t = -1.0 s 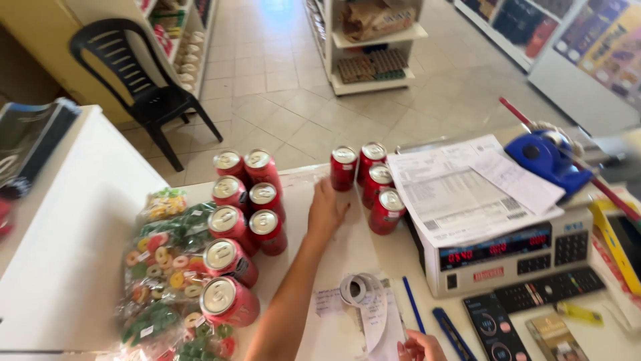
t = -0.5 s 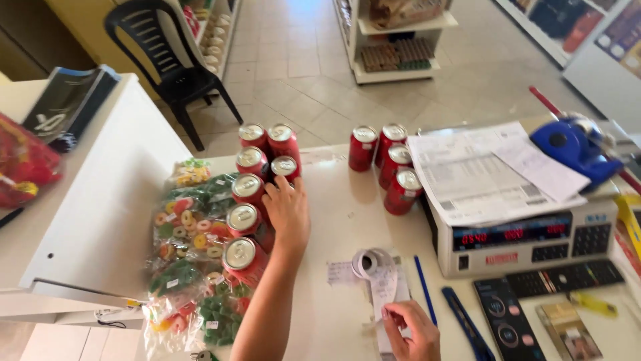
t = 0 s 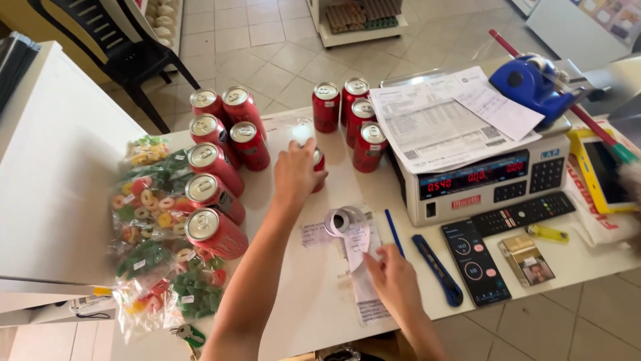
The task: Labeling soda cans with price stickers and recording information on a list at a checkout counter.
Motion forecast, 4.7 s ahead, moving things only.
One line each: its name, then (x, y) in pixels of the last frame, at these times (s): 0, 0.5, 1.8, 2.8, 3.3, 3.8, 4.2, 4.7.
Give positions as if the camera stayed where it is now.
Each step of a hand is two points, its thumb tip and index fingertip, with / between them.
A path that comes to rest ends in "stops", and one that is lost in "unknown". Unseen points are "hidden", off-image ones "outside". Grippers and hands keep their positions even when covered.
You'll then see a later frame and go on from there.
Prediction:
blue ballpoint pen: (395, 233) (395, 233) (395, 233) (397, 279) stops
left hand: (325, 174)/(311, 147) (364, 257)/(352, 270) (360, 257)/(346, 259) stops
right hand: (363, 258)/(375, 258) (370, 259)/(372, 259) (392, 258)/(408, 256) (362, 263)/(368, 270) stops

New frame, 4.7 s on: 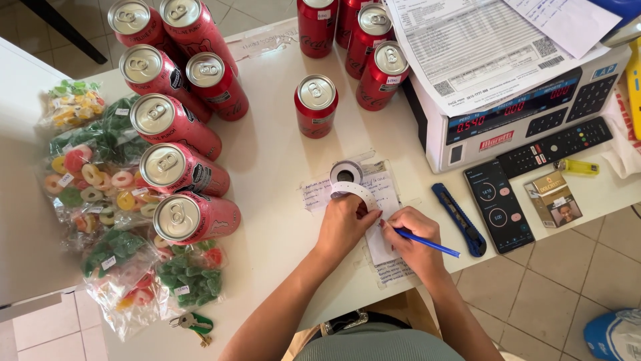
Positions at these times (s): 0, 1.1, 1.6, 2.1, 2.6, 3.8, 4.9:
blue ballpoint pen: (425, 242) (443, 241) (414, 187) (414, 187) hidden hidden hidden
left hand: (377, 214)/(363, 217) (376, 214)/(361, 215) (378, 220)/(371, 213) (377, 219)/(368, 197) (384, 220)/(377, 200) (384, 226)/(371, 224) (384, 226)/(374, 223)
right hand: (382, 219)/(392, 233) (397, 217)/(399, 232) (388, 230)/(397, 223) (382, 227)/(378, 226) (386, 198)/(388, 199) (310, 114)/(315, 76) (303, 124)/(317, 63)

